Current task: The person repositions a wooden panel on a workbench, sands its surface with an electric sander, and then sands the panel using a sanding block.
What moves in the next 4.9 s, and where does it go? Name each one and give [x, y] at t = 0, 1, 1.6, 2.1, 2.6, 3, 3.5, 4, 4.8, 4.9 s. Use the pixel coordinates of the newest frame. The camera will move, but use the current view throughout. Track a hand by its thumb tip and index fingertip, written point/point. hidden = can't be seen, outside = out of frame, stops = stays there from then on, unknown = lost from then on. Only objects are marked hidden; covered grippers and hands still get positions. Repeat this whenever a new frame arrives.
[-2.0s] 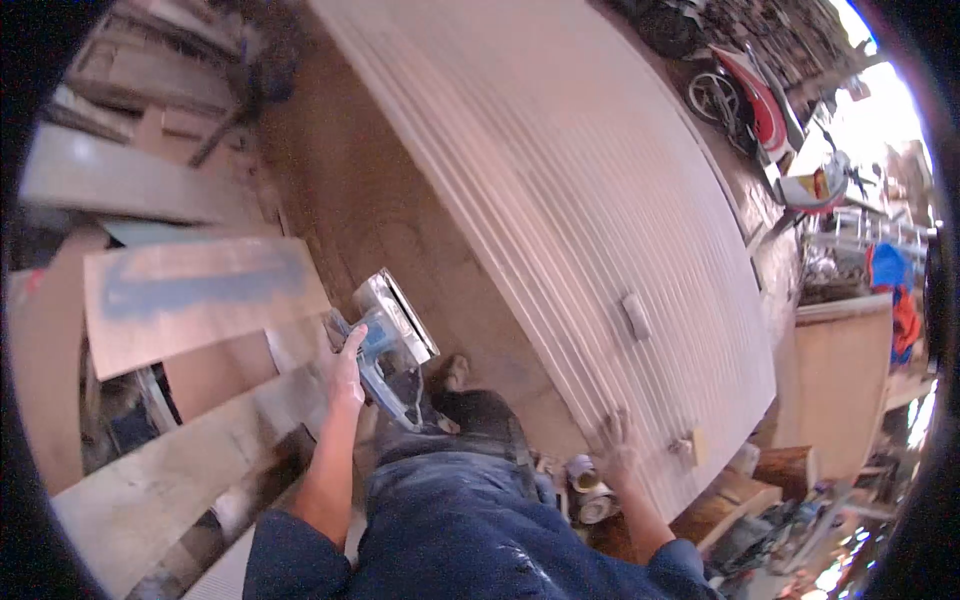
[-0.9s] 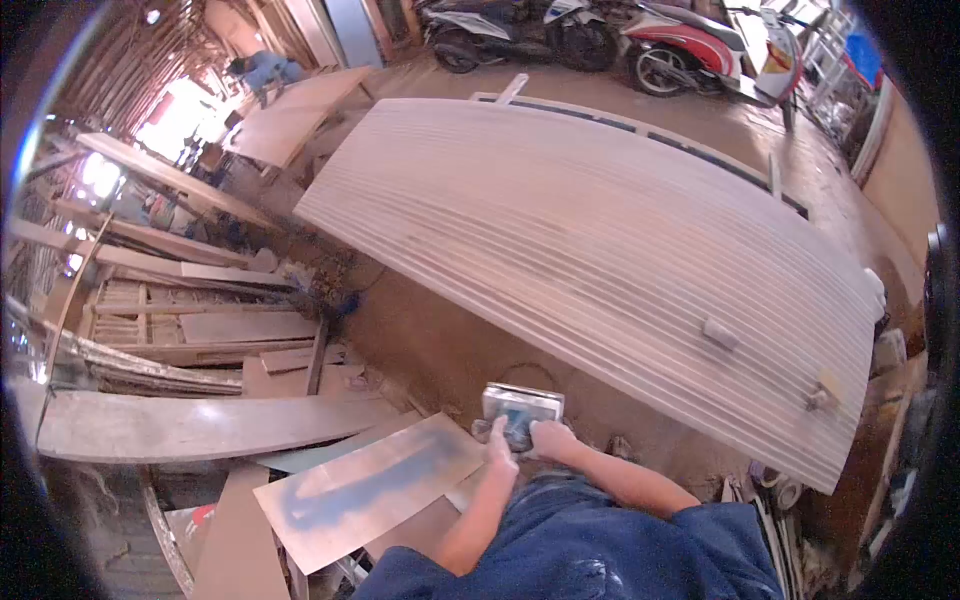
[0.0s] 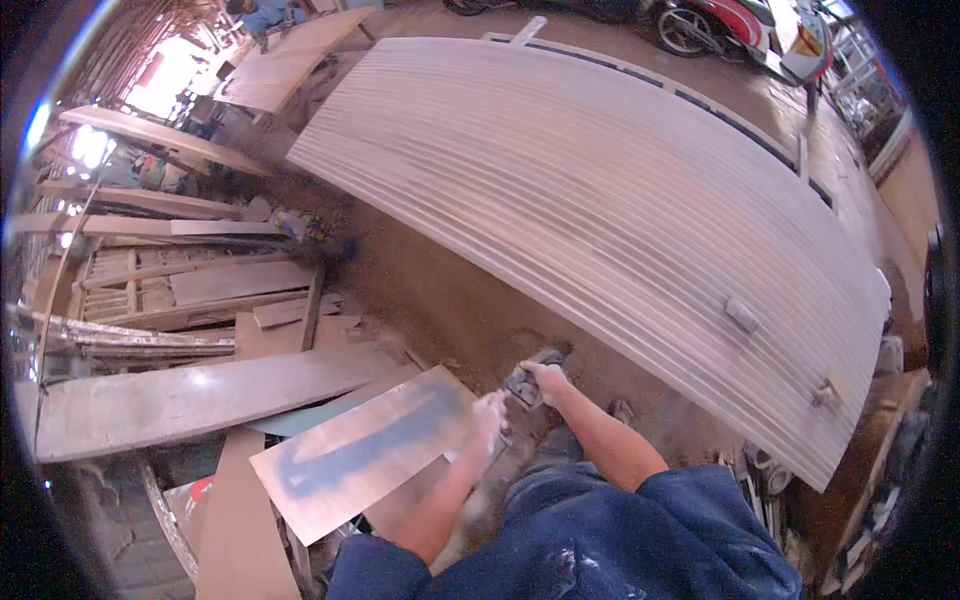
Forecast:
electric sander: [522, 387] [497, 395] [519, 398] [533, 396] hidden hidden hidden hidden hidden hidden
yellow sanding block: [835, 390] [835, 390] [835, 390] [835, 390] [835, 390] [835, 390] [835, 390] [836, 386] [813, 394] [789, 382]
folded grey sandpaper: [741, 315] [741, 315] [741, 315] [747, 315] [724, 415] [687, 391] [733, 413] [746, 408] [798, 373] [787, 368]
small curled sandpaper scrap: [822, 396] [822, 396] [822, 396] [822, 396] [822, 396] [822, 396] [823, 347] [806, 322] stops
black power cord: [518, 339] [528, 353] [528, 353] [539, 352] hidden hidden hidden hidden hidden hidden
left hand: [503, 396]/[512, 396] [503, 402]/[501, 399] [509, 413]/[505, 411] [518, 413]/[512, 410] [654, 406]/[653, 402] [698, 379]/[698, 381] [742, 390]/[734, 406] [749, 408]/[741, 407] [801, 378]/[798, 374] [793, 368]/[792, 369]
right hand: [524, 364]/[523, 370] [678, 468]/[686, 474] [755, 391]/[758, 393] [729, 314]/[735, 301] [714, 418]/[728, 400] [792, 384]/[801, 381] [835, 348]/[833, 344] [832, 350]/[840, 334] [850, 396]/[835, 376] [835, 388]/[817, 368]

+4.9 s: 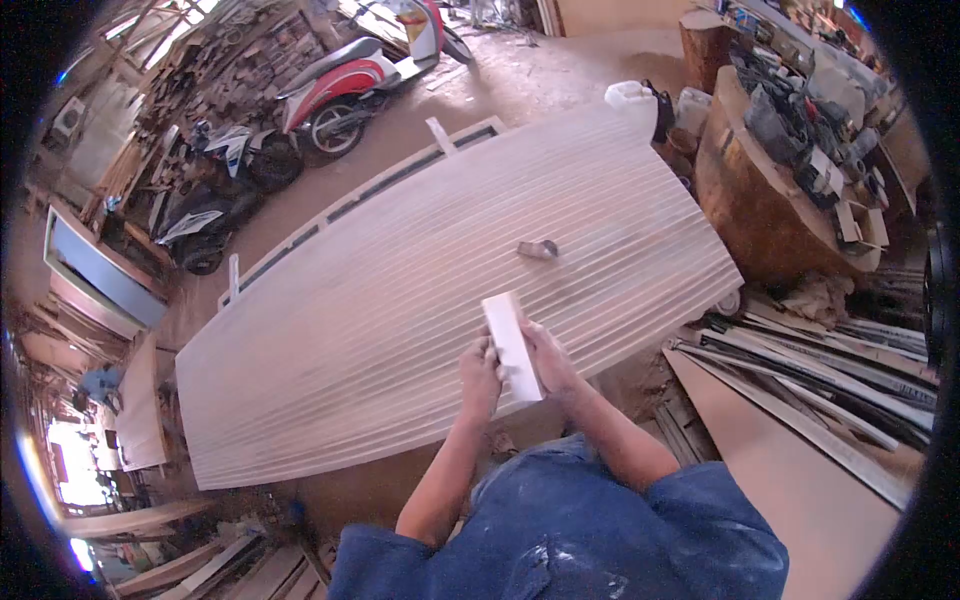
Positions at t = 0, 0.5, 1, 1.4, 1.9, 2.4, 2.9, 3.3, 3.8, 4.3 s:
yellow sanding block: [511, 346] [416, 387] [527, 388] [618, 379] [729, 295] [732, 289] [714, 308] [707, 330] [682, 344] [655, 371]
folded grey sandpaper: [489, 348] [548, 347] [597, 345] [629, 344] [683, 278] [688, 278] hidden hidden hidden hidden
left hand: [492, 342]/[503, 337] [383, 397]/[408, 397] [524, 398]/[525, 388] [646, 356]/[647, 345] [689, 297]/[695, 280] [692, 298]/[696, 280] [691, 300]/[693, 280] [693, 300]/[695, 280] [692, 300]/[695, 280] [684, 304]/[694, 287]
right hand: [519, 321]/[491, 329] [400, 418]/[411, 381] [514, 424]/[545, 401] [622, 384]/[630, 381] [737, 300]/[730, 299] [734, 298]/[730, 298] [731, 299]/[723, 300] [717, 320]/[716, 318] [684, 333]/[689, 329] [649, 364]/[646, 357]

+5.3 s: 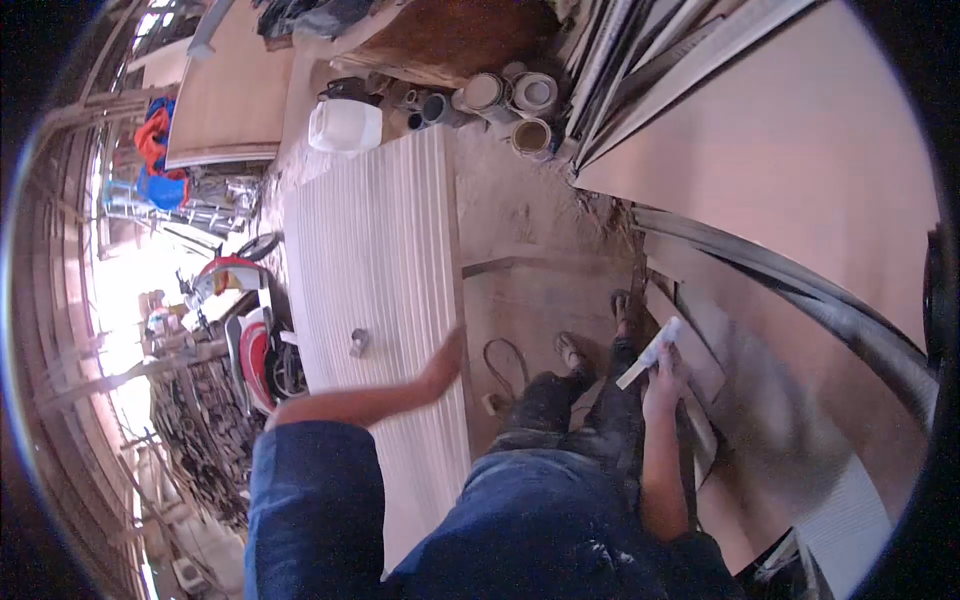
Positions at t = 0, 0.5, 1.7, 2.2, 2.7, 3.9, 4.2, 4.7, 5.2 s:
yellow sanding block: [650, 352] [496, 393] [472, 397] [478, 488] [480, 481] [481, 512] [489, 572] [490, 576] [490, 563]
folded grey sandpaper: hidden hidden [391, 381] [396, 407] [400, 408] [439, 537] [440, 541] stops
left hand: [457, 343]/[461, 327] [486, 485]/[486, 476] [457, 401]/[474, 402] [465, 485]/[474, 479] [471, 481]/[483, 475] [475, 517]/[486, 517] [483, 570]/[492, 567] [485, 571]/[494, 570] [483, 565]/[492, 562]
right hand: [664, 347]/[666, 339] [490, 386]/[492, 374] [389, 393]/[393, 387] [404, 419]/[400, 408] [407, 416]/[404, 407] [449, 541]/[437, 539] [449, 544]/[437, 542] stops

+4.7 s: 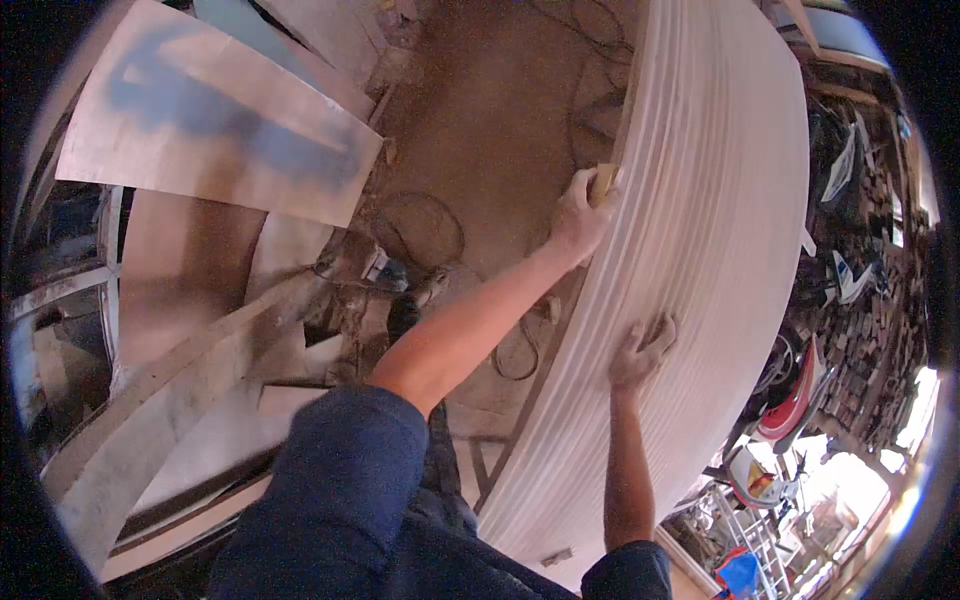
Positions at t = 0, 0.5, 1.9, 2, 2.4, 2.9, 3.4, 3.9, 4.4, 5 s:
electric sander: [386, 271] [386, 271] [433, 281] [476, 305] [548, 359] [549, 323] stops
yellow sanding block: [602, 187] [582, 242] [307, 358] [305, 357] [312, 320] [329, 299] [327, 290] [332, 335] [519, 394] [646, 126]
folded grey sandpaper: [657, 328] [658, 327] hidden hidden hidden hidden [327, 287] hidden hidden hidden
black power cord: [418, 232] [418, 232] [418, 232] [418, 232] [418, 232] [418, 232] [425, 234] [566, 284] hidden hidden
left hand: [603, 225]/[587, 200] [596, 255]/[581, 233] [311, 347]/[300, 334] [311, 345]/[300, 328] [312, 307]/[309, 308] [330, 286]/[327, 300] [323, 280]/[330, 295] [334, 321]/[333, 312] [520, 382]/[512, 358] [657, 156]/[638, 141]
right hand: [641, 323]/[670, 314] [642, 319]/[671, 313] [439, 303]/[447, 299] [475, 326]/[488, 331] [548, 347]/[557, 353] [480, 283]/[493, 275] [425, 267]/[429, 263] [513, 332]/[522, 332] [490, 445]/[495, 437] [713, 325]/[706, 323]

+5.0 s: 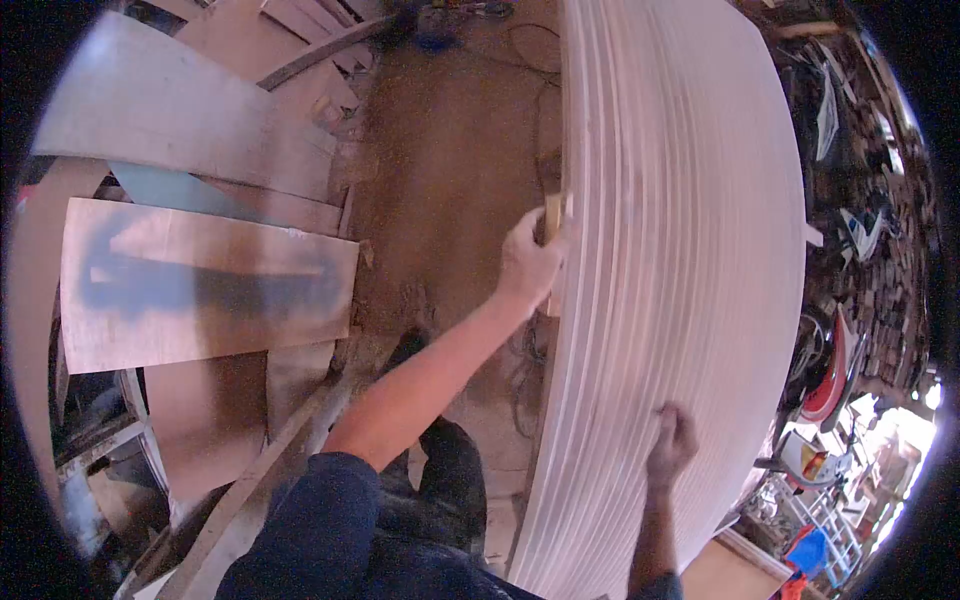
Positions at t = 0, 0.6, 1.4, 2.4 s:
yellow sanding block: [554, 225] [548, 273] [558, 213] [548, 279]
left hand: [567, 263]/[551, 241] [572, 264]/[547, 232] [576, 229]/[553, 216] [574, 268]/[553, 246]
right hand: [670, 409]/[665, 405] [687, 115]/[703, 114] stops

